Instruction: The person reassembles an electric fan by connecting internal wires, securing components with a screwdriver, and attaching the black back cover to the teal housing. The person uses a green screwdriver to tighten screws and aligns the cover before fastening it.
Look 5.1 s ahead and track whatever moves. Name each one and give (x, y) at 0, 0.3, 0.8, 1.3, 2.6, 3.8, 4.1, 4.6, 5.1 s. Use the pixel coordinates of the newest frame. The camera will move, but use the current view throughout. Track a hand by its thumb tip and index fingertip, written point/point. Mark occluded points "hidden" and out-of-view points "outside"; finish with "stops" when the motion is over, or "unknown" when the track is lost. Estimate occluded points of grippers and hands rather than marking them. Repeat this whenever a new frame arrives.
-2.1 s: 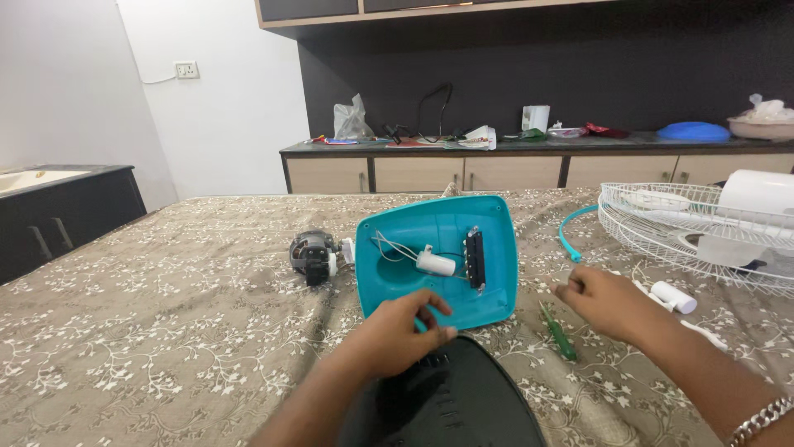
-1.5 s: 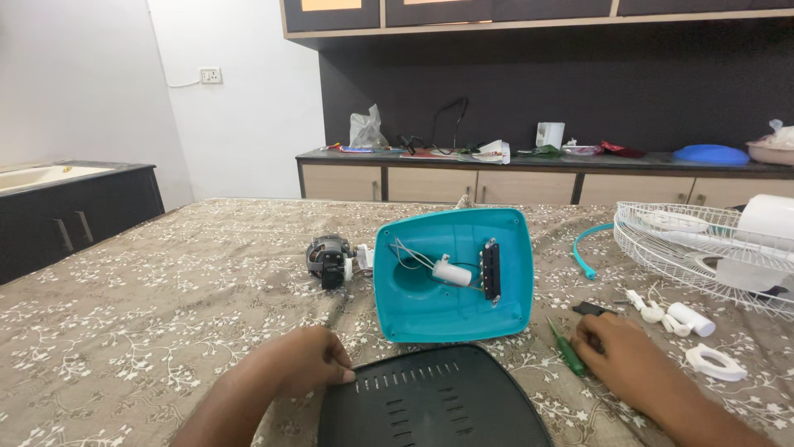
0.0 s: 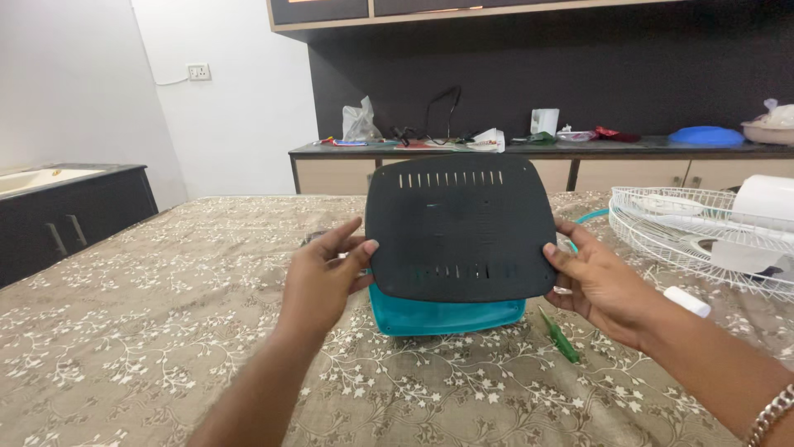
black fan base cover: (459, 227) (458, 263) (446, 270) (450, 271) (443, 273) stops
left hand: (373, 245)/(361, 221) (386, 285)/(372, 266) (375, 293)/(358, 282) (360, 239)/(360, 241) (397, 261)/(370, 257) (371, 227)/(350, 222) (459, 212)/(423, 180) (504, 224)/(471, 208) (502, 223)/(470, 209)
right hand: (547, 246)/(542, 232) (528, 282)/(534, 254) (517, 292)/(531, 258) (530, 246)/(529, 245) (488, 274)/(503, 236) (571, 310)/(576, 307) (598, 348)/(591, 337) (599, 335)/(609, 340) (536, 232)/(528, 236)

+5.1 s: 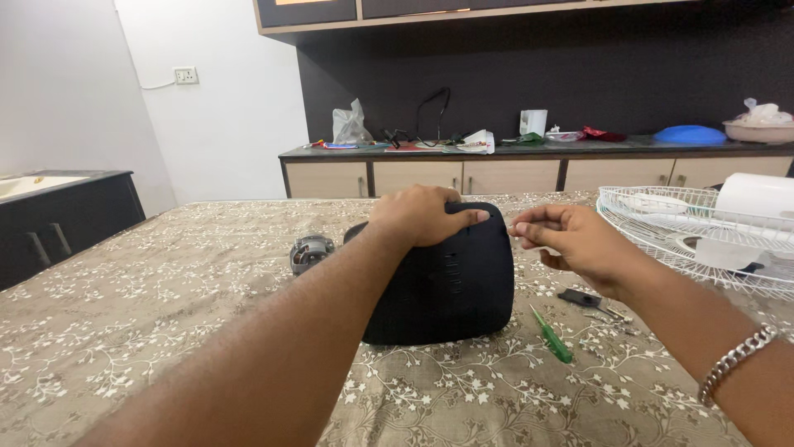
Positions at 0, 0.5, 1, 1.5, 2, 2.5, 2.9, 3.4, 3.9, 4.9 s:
green screwdriver: (553, 339) (553, 339) (553, 339) (560, 338) (550, 233) (554, 181) (529, 220) (525, 225) (525, 227) hidden
small silver screw: (511, 227) (493, 216) (494, 214) (495, 216) (495, 216) (497, 207) (494, 213) (495, 217) (495, 218) hidden
left hand: (488, 219)/(457, 205) (488, 218)/(457, 203) (485, 223)/(457, 202) (499, 238)/(490, 207) (493, 228)/(496, 213) (492, 225)/(495, 207) (488, 228)/(491, 211) (491, 227)/(490, 210) stops
right hand: (523, 228)/(515, 232) (503, 217)/(494, 217) (526, 227)/(530, 239) (545, 330)/(554, 326) (555, 226)/(552, 227) (556, 174)/(556, 172) (519, 227)/(523, 211) (516, 235)/(520, 216) (514, 236)/(517, 218) (509, 238)/(499, 216)

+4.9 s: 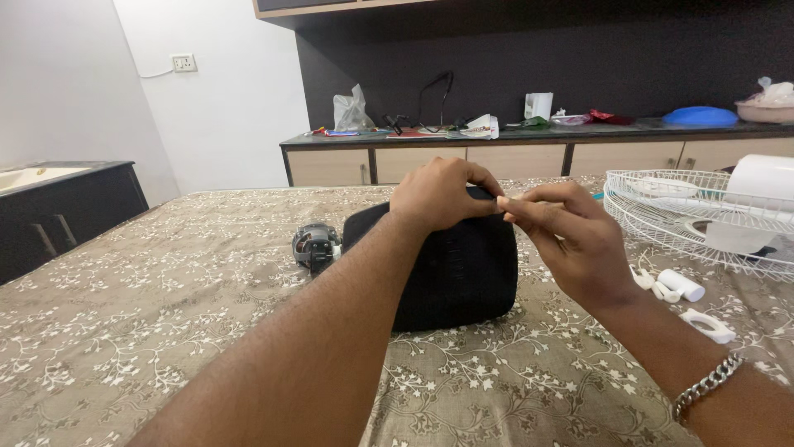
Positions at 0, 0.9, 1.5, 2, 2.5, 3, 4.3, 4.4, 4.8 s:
green screwdriver: hidden (516, 209) (526, 201) (521, 206) (530, 201) (524, 203) (598, 188) (609, 183) (603, 308)
left hand: (501, 215)/(495, 196) (502, 224)/(498, 187) (499, 231)/(498, 188) (501, 230)/(497, 191) (501, 230)/(499, 189) (502, 231)/(497, 190) (506, 225)/(500, 190) stops
right hand: (514, 223)/(504, 200) (516, 225)/(508, 192) (538, 220)/(531, 184) (525, 222)/(515, 188) (536, 213)/(530, 182) (525, 220)/(517, 185) (585, 165)/(580, 160) (585, 184)/(576, 191) (584, 334)/(589, 334)

